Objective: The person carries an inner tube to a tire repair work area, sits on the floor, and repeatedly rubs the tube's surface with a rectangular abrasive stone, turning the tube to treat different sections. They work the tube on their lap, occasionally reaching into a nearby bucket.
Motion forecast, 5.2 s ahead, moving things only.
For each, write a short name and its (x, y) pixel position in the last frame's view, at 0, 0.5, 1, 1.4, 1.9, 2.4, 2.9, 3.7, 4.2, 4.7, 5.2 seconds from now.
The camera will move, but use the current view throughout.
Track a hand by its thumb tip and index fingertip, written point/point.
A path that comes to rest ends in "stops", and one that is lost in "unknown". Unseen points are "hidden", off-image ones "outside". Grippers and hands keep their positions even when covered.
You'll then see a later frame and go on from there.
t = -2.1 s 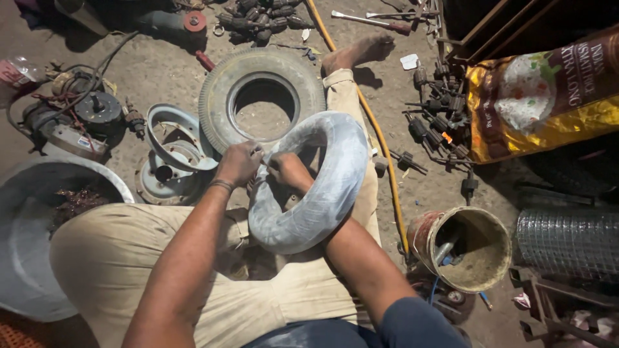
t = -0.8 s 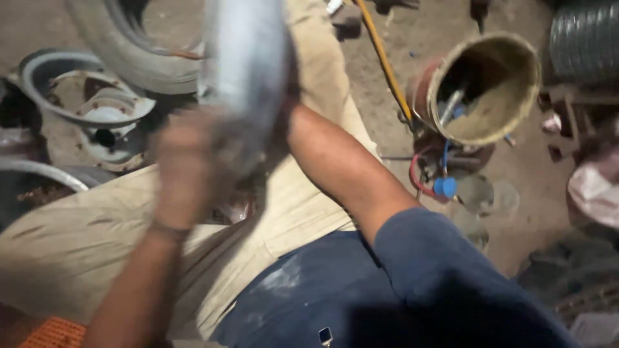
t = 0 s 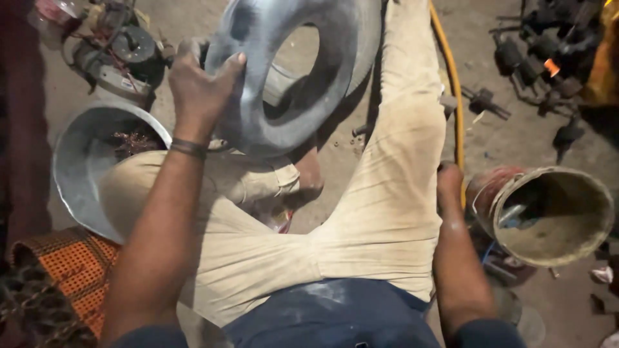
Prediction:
gray rubber inner tube: (282, 68) (308, 71) (343, 169) (330, 177) (363, 113) (327, 74) (287, 106) (317, 111) (307, 70) stops
rectangular abrasive block with sandpaper: hidden hidden hidden hidden hidden hidden hidden hidden (517, 57) (336, 90) (341, 90)
left hand: (238, 63)/(217, 56) (296, 91)/(286, 80) (372, 224)/(373, 215) (353, 221)/(352, 212) (354, 159)/(353, 149) (305, 88)/(296, 79) (254, 96)/(260, 106) (291, 109)/(285, 100) (331, 98)/(323, 67) (311, 99)/(306, 87) (311, 91)/(302, 77)
right hand: (433, 163)/(434, 164) (418, 91)/(426, 76) (357, 123)/(343, 142) (313, 126)/(323, 147) (393, 46)/(384, 49) (446, 186)/(450, 188) (424, 205)/(431, 206) (411, 215)/(436, 203) (463, 66)/(498, 60) (336, 85)/(340, 77) (332, 95)/(343, 88)

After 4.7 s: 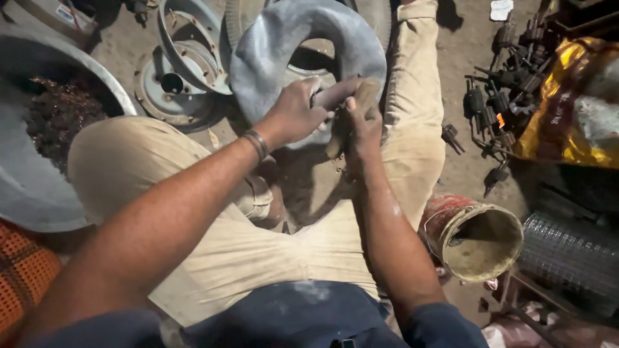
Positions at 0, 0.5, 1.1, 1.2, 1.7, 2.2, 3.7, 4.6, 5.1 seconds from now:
gray rubber inner tube: (308, 68) (308, 68) (308, 68) (308, 68) (308, 68) (308, 68) (308, 68) (323, 73) (315, 113)
rectangular abrasive block with sandpaper: (350, 108) (353, 109) (345, 117) (351, 116) (338, 154) (340, 126) (370, 105) (362, 109) (327, 121)
left hand: (330, 114)/(323, 99) (327, 104)/(318, 86) (342, 98)/(340, 92) (349, 105)/(347, 91) (320, 107)/(309, 105) (326, 100)/(333, 92) (352, 128)/(342, 136) (289, 91)/(291, 79) (288, 132)/(290, 119)
right hand: (349, 102)/(349, 94) (340, 110)/(351, 105) (355, 104)/(348, 101) (361, 101)/(359, 93) (360, 130)/(332, 113) (354, 116)/(348, 89) (372, 93)/(390, 72) (360, 96)/(366, 70) (322, 113)/(323, 89)

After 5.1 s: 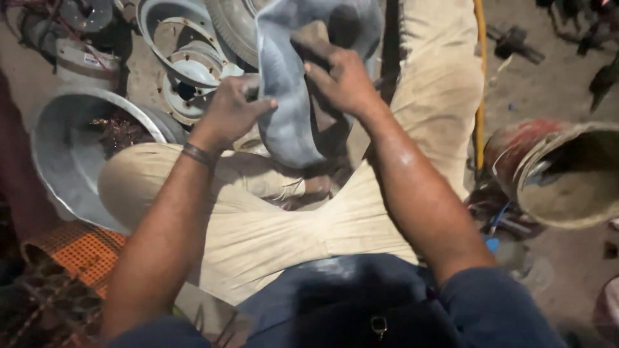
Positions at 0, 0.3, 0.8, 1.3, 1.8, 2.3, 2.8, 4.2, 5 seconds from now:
gray rubber inner tube: (308, 72) (323, 67) (316, 99) (334, 68) (321, 94) (320, 85) (327, 78) (342, 59) (333, 88)
rectangular abrasive block with sandpaper: (319, 77) (290, 109) (331, 51) (296, 115) (321, 58) (322, 85) (307, 99) (307, 113) (323, 69)
left hand: (276, 104)/(277, 90) (279, 100)/(281, 93) (285, 103)/(286, 97) (286, 98)/(285, 93) (286, 101)/(287, 97) (284, 103)/(289, 96) (286, 106)/(293, 98) (290, 101)/(296, 87) (293, 106)/(297, 92)
right hand: (311, 71)/(304, 43) (294, 66)/(298, 43) (318, 37)/(333, 44) (306, 69)/(317, 43) (315, 47)/(331, 34) (316, 56)/(328, 44) (306, 71)/(315, 55) (311, 70)/(321, 51) (323, 48)/(338, 36)

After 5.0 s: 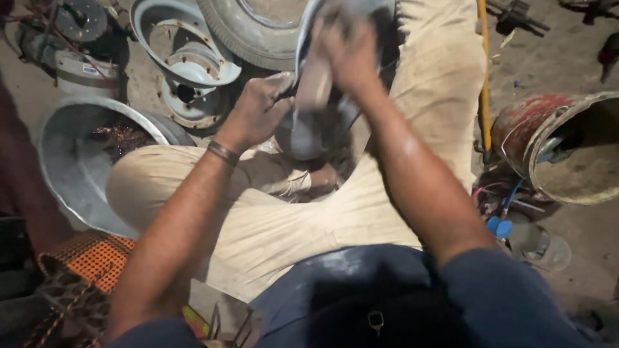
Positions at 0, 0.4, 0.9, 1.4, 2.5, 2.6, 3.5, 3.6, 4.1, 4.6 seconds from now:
gray rubber inner tube: (331, 77) (326, 82) (325, 75) (338, 57) (336, 49) (328, 76) (333, 48) (335, 52) (325, 71) (337, 48)
rectangular abrasive block with sandpaper: (319, 60) (325, 43) (335, 61) (311, 100) (312, 96) (332, 39) (320, 91) (310, 94) (333, 30) (313, 99)
right hand: (318, 38)/(332, 25) (322, 26)/(335, 13) (333, 24)/(341, 19) (313, 48)/(324, 34) (314, 48)/(324, 27) (328, 21)/(342, 13) (321, 48)/(328, 29) (311, 59)/(317, 47) (330, 15)/(343, 2) (312, 53)/(317, 37)

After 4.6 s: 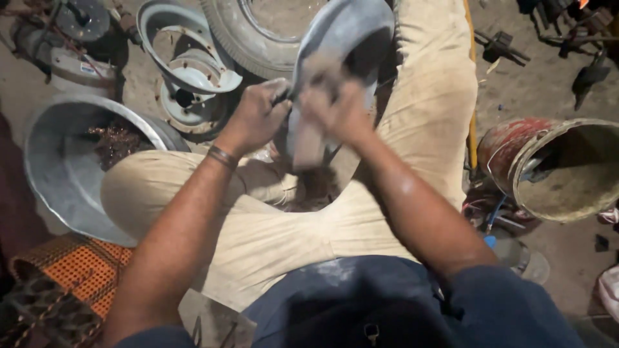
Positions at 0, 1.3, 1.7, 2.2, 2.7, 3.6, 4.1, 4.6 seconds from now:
gray rubber inner tube: (340, 68) (327, 86) (328, 87) (341, 67) (328, 87) (336, 64) (331, 83) (322, 85)
rectangular abrasive block with sandpaper: (314, 114) (341, 55) (340, 64) (313, 112) (333, 49) (322, 100) (320, 79) (336, 50)
left hand: (290, 103)/(289, 93) (291, 105)/(294, 80) (290, 104)/(289, 73) (289, 104)/(292, 75) (289, 107)/(292, 77) (289, 106)/(300, 78) (289, 108)/(297, 91) (285, 105)/(298, 91)
right hand: (317, 71)/(322, 56) (344, 34)/(351, 26) (341, 35)/(348, 29) (320, 66)/(329, 43) (336, 36)/(344, 28) (328, 54)/(334, 39) (320, 56)/(327, 43) (336, 31)/(348, 28)

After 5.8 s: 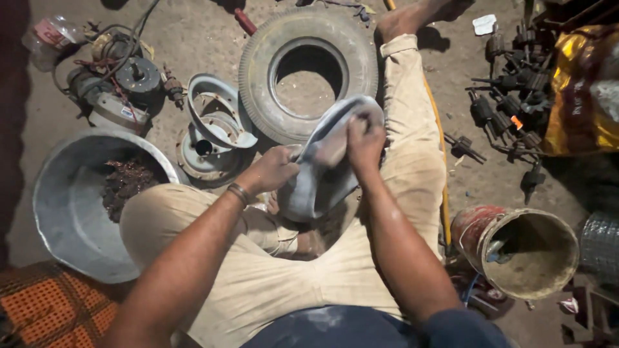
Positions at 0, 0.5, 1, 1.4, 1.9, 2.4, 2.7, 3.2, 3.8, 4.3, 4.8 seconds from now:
gray rubber inner tube: (329, 159) (339, 151) (340, 156) (338, 156) (343, 147) (350, 142) (351, 143) (344, 153) (351, 142) (346, 156) (340, 155)
rectangular abrasive block with sandpaper: (339, 140) (312, 183) (337, 146) (337, 139) (334, 160) (319, 174) (321, 177) (331, 144) (331, 167) (331, 147) (348, 134)
left hand: (296, 168)/(306, 157) (296, 172)/(303, 167) (303, 170)/(302, 164) (305, 169)/(307, 159) (305, 165)/(306, 157) (306, 166)/(310, 154) (307, 165)/(310, 152) (307, 165)/(310, 154) (308, 167)/(317, 149) stops
right hand: (344, 123)/(348, 115) (319, 155)/(330, 142) (336, 133)/(342, 127) (341, 128)/(347, 125) (340, 138)/(343, 131) (330, 141)/(336, 133) (329, 142)/(336, 131) (338, 126)/(342, 120) (340, 132)/(345, 122) (338, 127)/(348, 115) (352, 117)/(359, 114)

